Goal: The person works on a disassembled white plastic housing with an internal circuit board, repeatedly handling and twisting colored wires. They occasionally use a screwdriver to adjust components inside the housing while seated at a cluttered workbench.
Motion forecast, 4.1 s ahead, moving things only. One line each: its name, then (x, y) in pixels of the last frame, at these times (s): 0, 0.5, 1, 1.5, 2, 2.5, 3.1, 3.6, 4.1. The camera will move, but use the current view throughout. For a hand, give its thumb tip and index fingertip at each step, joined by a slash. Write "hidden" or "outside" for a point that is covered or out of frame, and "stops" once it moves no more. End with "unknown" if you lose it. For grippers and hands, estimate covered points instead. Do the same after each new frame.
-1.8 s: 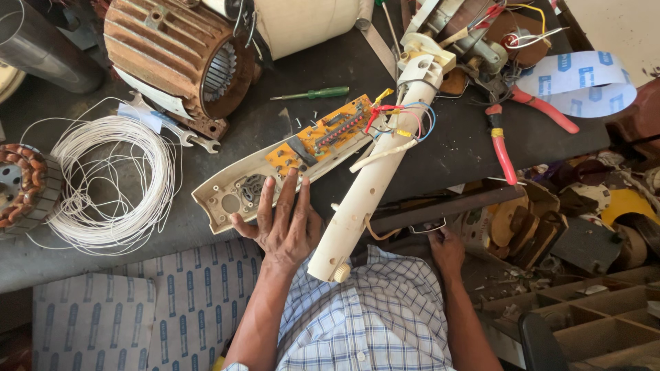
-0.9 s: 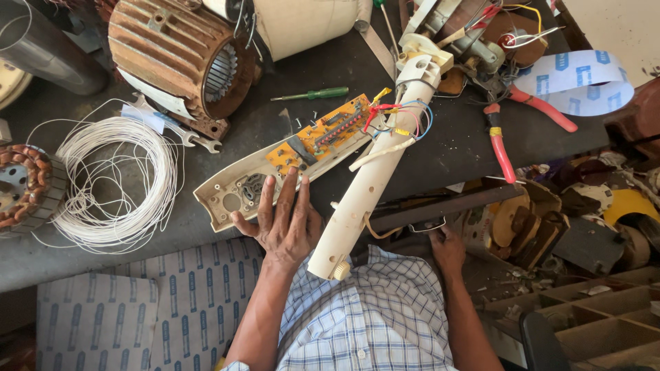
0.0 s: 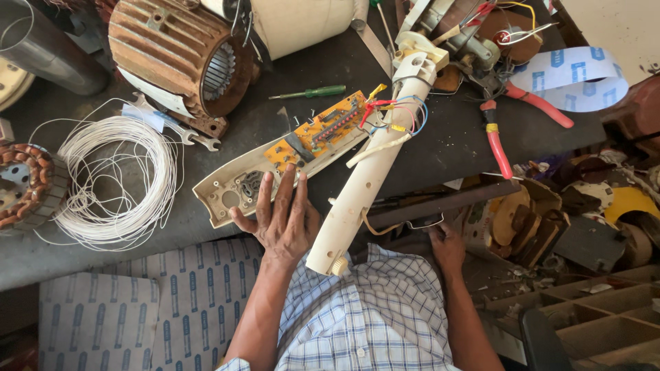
bundle of colored wires: (392, 115) (392, 115) (392, 115) (381, 121) (356, 119) (347, 120) (347, 125) stops
left hand: (299, 195)/(303, 174) (296, 204)/(297, 176) (379, 224)/(384, 154) (391, 183)/(365, 102) (356, 153)/(325, 89) (342, 153)/(305, 97) (345, 158)/(311, 103) (339, 156)/(305, 106) (335, 152)/(297, 104)
right hand: (428, 226)/(432, 220) (432, 231)/(426, 232) (420, 160)/(425, 141) (392, 143)/(395, 134) (363, 150)/(366, 144) (359, 151)/(359, 146) (366, 160)/(381, 141) (370, 148)/(384, 132) (368, 154)/(373, 132)

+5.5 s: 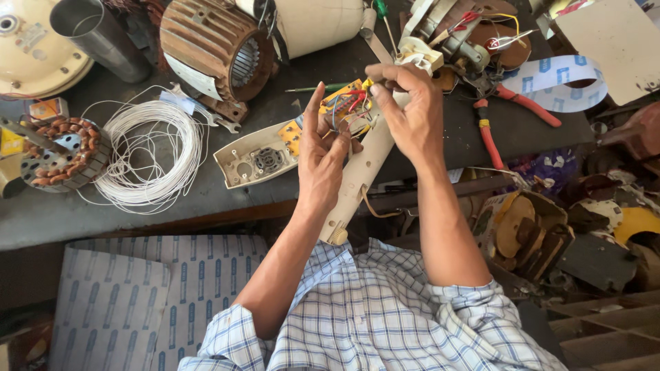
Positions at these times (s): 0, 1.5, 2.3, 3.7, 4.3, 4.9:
left hand: (346, 135)/(320, 86) (358, 128)/(323, 81) (367, 130)/(325, 80) (350, 115)/(332, 71) (347, 114)/(335, 72) (346, 110)/(331, 72)
right hand: (377, 88)/(374, 71) (372, 126)/(376, 114) (376, 116)/(378, 109) (377, 122)/(387, 117) (377, 128)/(384, 123) (377, 118)/(380, 100)

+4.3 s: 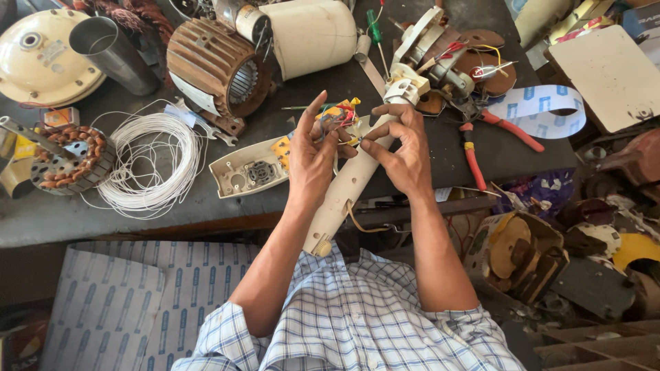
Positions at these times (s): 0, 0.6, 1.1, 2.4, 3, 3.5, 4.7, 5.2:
left hand: (335, 132)/(324, 93) (333, 128)/(321, 93) (329, 130)/(318, 94) (337, 132)/(321, 94) (334, 132)/(318, 94) (357, 143)/(326, 83) (348, 128)/(323, 66) (340, 132)/(317, 72)
right hand: (363, 145)/(369, 141) (361, 136)/(364, 120) (363, 140)/(365, 130) (368, 123)/(367, 115) (369, 100)/(367, 87) (374, 111)/(368, 103) (388, 105)/(386, 97) (367, 104)/(373, 101)

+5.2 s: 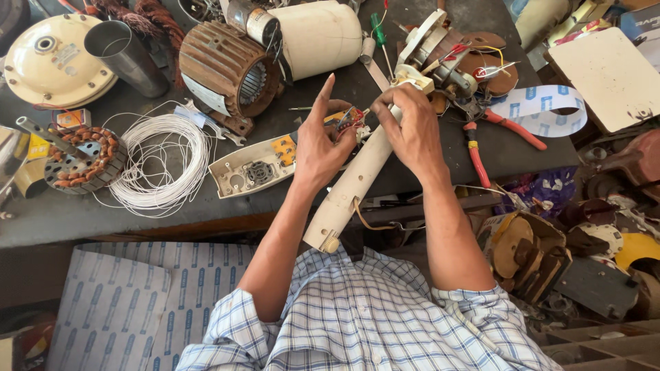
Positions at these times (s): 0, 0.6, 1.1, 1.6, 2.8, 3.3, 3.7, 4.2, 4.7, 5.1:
bundle of colored wires: (354, 120) (356, 119) (360, 115) (360, 119) (359, 113) (360, 116) (359, 119) (364, 118) (372, 123) (374, 122)
left hand: (349, 133)/(327, 74) (352, 133)/(346, 69) (360, 120)/(364, 66) (356, 117)/(354, 53) (355, 104)/(333, 44) (358, 124)/(370, 61) (359, 129)/(373, 74) (368, 123)/(370, 79) (361, 124)/(377, 81) (360, 119)/(379, 77)
right hand: (375, 105)/(381, 103) (366, 115)/(374, 102) (367, 113)/(376, 109) (366, 121)/(381, 118) (363, 124)/(372, 124) (366, 115)/(369, 109) (371, 137)/(372, 124) (365, 140)/(370, 127) (367, 149)/(384, 139) (377, 145)/(384, 125)

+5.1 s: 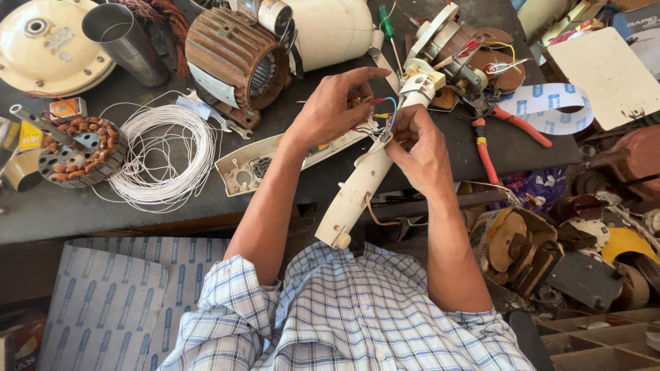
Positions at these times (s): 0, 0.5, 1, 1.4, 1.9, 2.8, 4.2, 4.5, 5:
left hand: (367, 113)/(388, 70) (367, 110)/(385, 69) (369, 106)/(388, 67) (367, 108)/(386, 63) (371, 108)/(389, 65) (371, 103)/(392, 66) (376, 96)/(395, 66) (380, 99)/(400, 67) (397, 115)/(396, 73)
right hand: (383, 140)/(391, 120) (383, 140)/(395, 113) (391, 135)/(400, 125) (391, 138)/(397, 129) (374, 140)/(394, 115) (384, 146)/(397, 104) (413, 140)/(413, 131) (410, 140)/(413, 129) (404, 142)/(408, 133)

